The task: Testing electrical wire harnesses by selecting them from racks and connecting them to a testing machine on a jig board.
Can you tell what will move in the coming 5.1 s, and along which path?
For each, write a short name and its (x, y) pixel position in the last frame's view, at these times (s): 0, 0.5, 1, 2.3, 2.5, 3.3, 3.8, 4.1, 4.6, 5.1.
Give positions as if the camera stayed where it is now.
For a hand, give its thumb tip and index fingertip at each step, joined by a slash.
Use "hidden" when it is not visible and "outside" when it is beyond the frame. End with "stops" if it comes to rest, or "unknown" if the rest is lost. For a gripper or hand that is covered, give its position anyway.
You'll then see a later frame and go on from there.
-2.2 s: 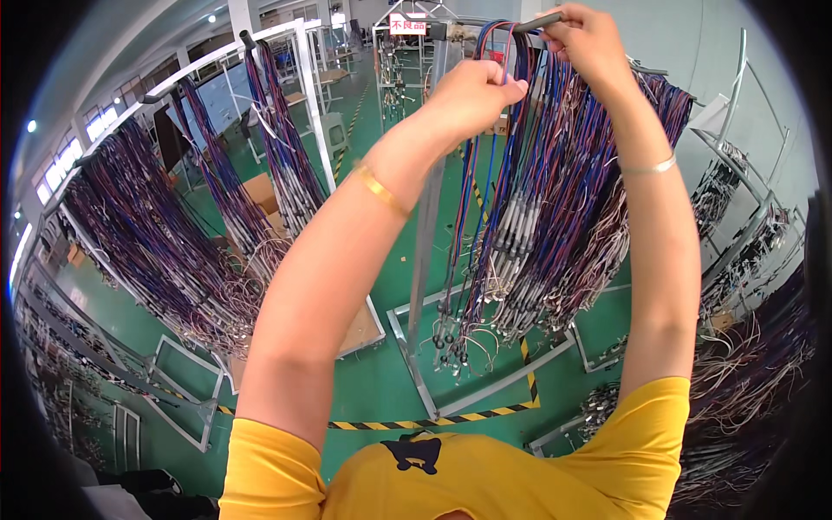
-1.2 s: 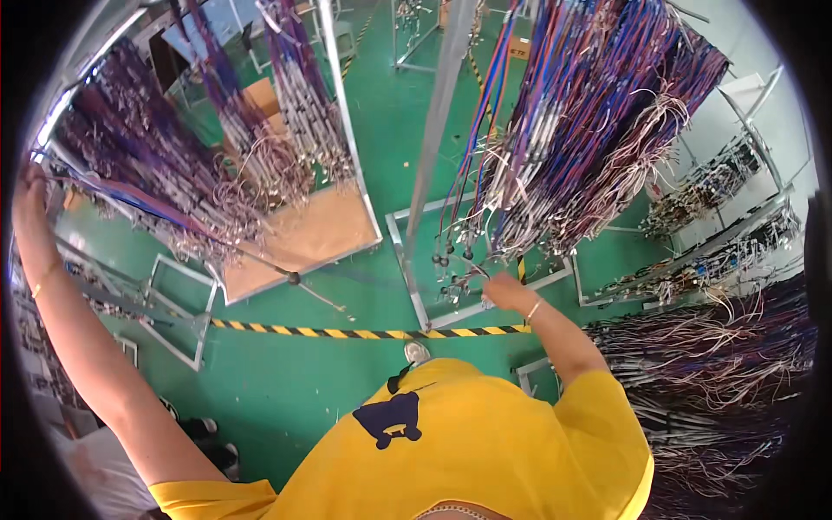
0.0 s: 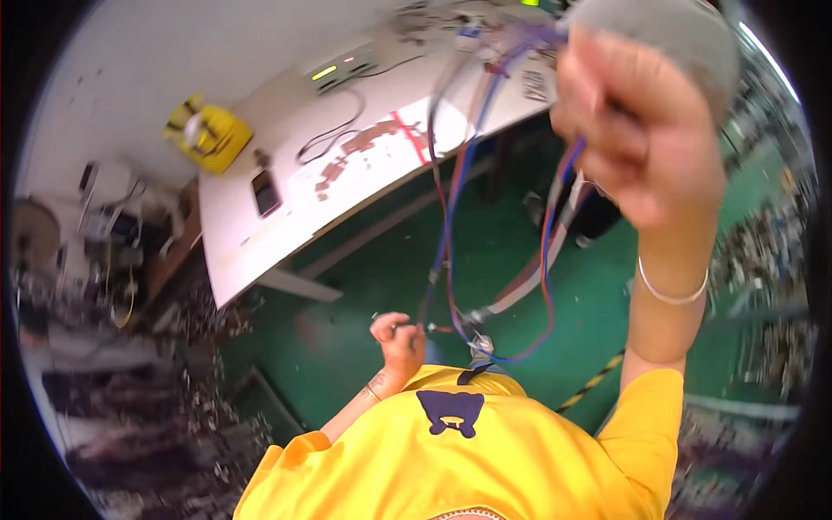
wire harness with gray sleeve: (533, 42) (315, 33) (309, 72) (347, 63) (352, 63) (369, 57) stops
left hand: (415, 326)/(411, 330) (320, 294)/(323, 296) (246, 125)/(269, 120) (284, 148)/(284, 147) (306, 159)/(304, 150) (364, 148)/(363, 151) (379, 176)/(381, 178) (390, 180)/(389, 184) (370, 182)/(369, 181) (373, 180)/(368, 177)
right hand: (587, 37)/(604, 103) outside (382, 121)/(386, 123) (330, 203)/(328, 191) (374, 178)/(368, 165) (368, 165)/(368, 173) (380, 180)/(382, 185) (389, 187)/(391, 190) (399, 166)/(399, 162) (394, 164)/(396, 158)

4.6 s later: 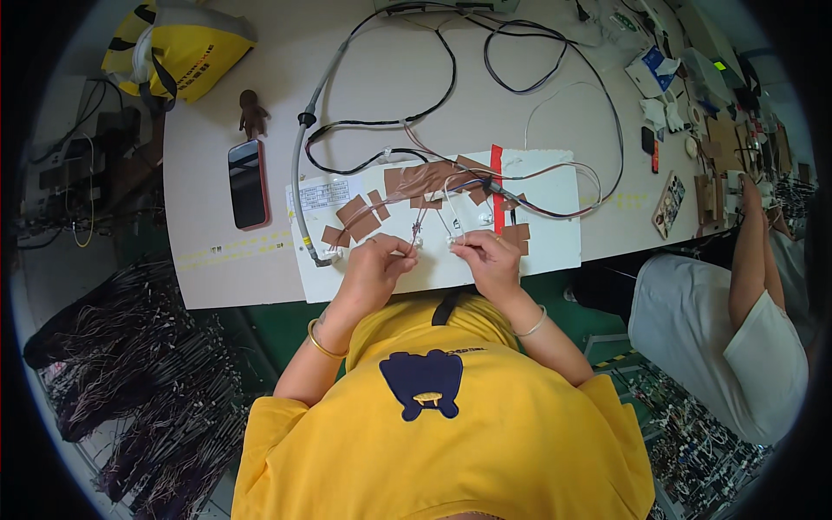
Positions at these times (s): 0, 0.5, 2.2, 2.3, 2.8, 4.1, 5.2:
wire harness with gray sleeve: (523, 31) (522, 31) (539, 34) (539, 36) (536, 62) (550, 85) (537, 76)
left hand: (410, 260)/(409, 254) (415, 248)/(410, 241) (413, 250)/(416, 250) (407, 247)/(410, 248) (408, 244)/(407, 246) (407, 243)/(404, 243) (441, 255)/(450, 249)
right hand: (460, 247)/(464, 243) (454, 246)/(462, 245) (582, 291)/(580, 280) (626, 288)/(621, 283) (515, 301)/(519, 292) (558, 294)/(581, 281) (526, 278)/(534, 276)

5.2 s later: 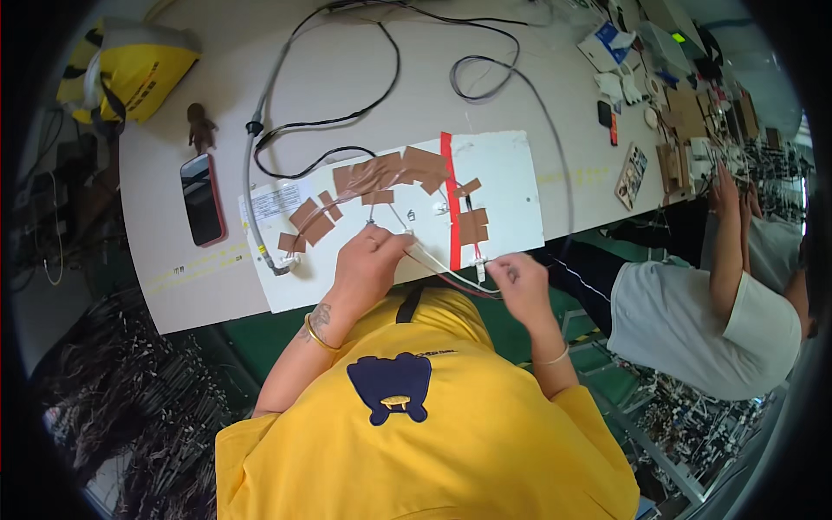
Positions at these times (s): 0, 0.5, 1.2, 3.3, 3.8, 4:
wire harness with gray sleeve: (481, 58) (491, 106) outside hidden hidden hidden
left hand: (397, 251)/(405, 244) (433, 262)/(465, 228) (298, 498)/(325, 471) (494, 462)/(496, 461) outside outside
right hand: (488, 265)/(495, 261) (516, 314)/(513, 322) outside outside outside outside

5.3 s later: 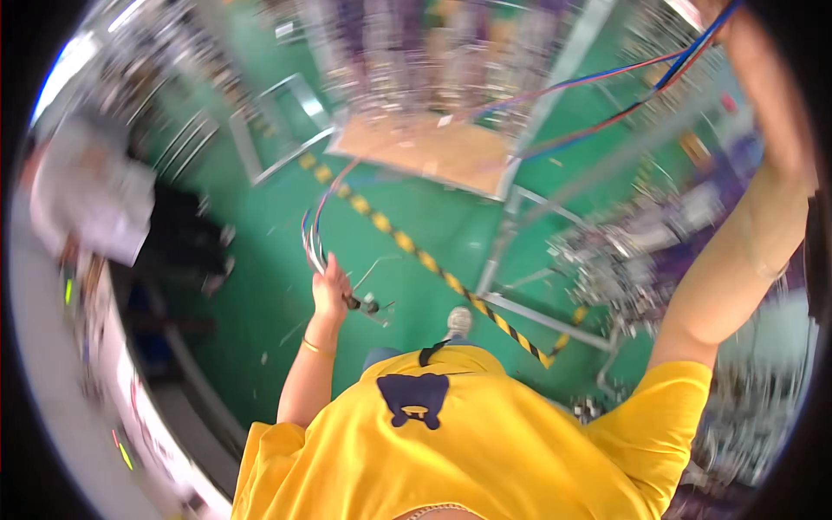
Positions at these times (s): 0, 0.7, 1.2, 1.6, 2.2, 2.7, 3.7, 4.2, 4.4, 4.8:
wire harness with gray sleeve: (682, 58) (120, 359) (119, 457) (126, 458) (128, 465) (124, 468) (134, 468) stops

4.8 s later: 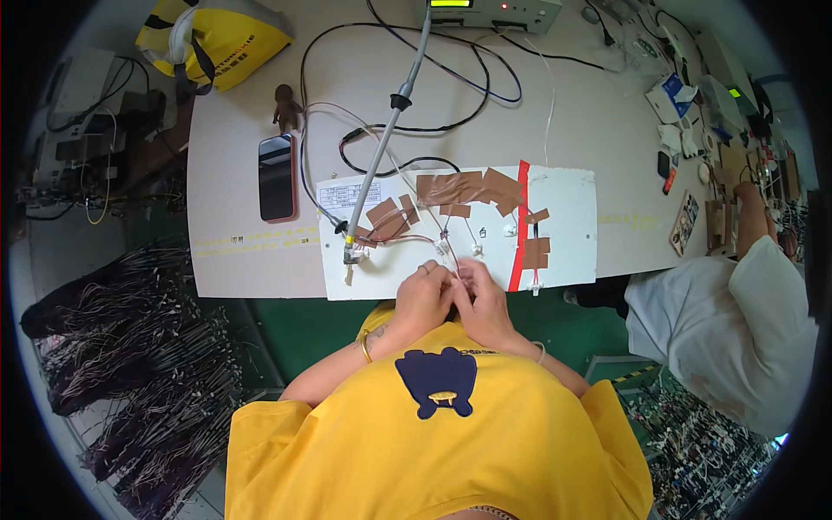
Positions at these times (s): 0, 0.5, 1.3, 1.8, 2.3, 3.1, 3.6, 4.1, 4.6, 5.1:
wire harness with gray sleeve: (403, 32) (402, 34) (404, 33) (373, 30) (387, 29) (479, 54) (469, 55) (474, 58) (472, 51) (461, 53)
left hand: (449, 285)/(447, 282) (431, 258)/(433, 251) (441, 253)/(440, 249) (443, 257)/(444, 254) (446, 255)/(447, 231) (431, 250)/(428, 251) (432, 252)/(429, 252) (429, 251)/(428, 251) (431, 249)/(426, 249) (438, 253)/(438, 250)
right hand: (457, 281)/(455, 277) (487, 258)/(485, 250) (481, 255)/(477, 251) (477, 262)/(488, 239) (327, 255)/(327, 253) (526, 301)/(524, 306) (519, 305)/(523, 307) (567, 320)/(551, 320) (543, 319)/(547, 309) (521, 245)/(518, 242)

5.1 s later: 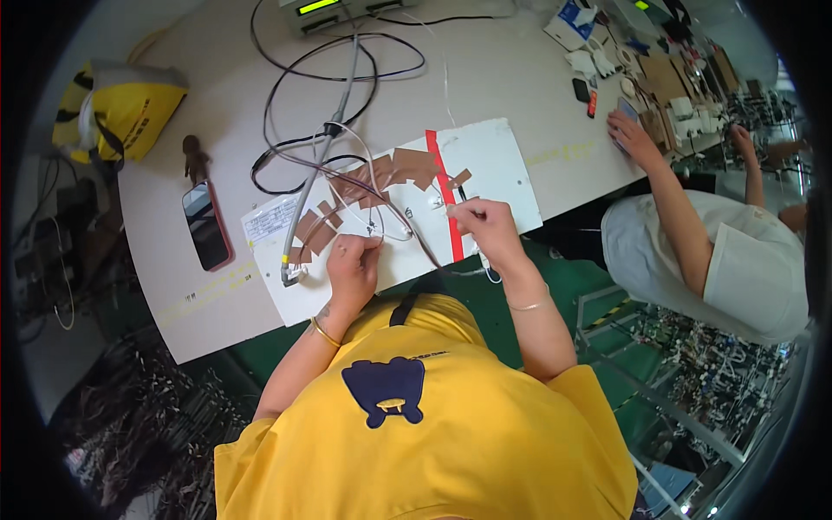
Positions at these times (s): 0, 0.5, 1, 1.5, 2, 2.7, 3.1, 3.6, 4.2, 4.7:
wire harness with gray sleeve: (341, 47) (327, 49) (336, 44) (360, 41) (528, 474) (349, 388) outside outside outside outside
left hand: (376, 248)/(373, 245) (379, 247)/(377, 245) (414, 243)/(414, 239) (317, 233)/(292, 197) (368, 390)/(378, 369) (313, 226)/(311, 225) outside outside outside outside
right hand: (456, 215)/(453, 212) (465, 203)/(466, 198) (480, 307)/(483, 310) (601, 477)/(559, 443) outside outside outside outside outside outside

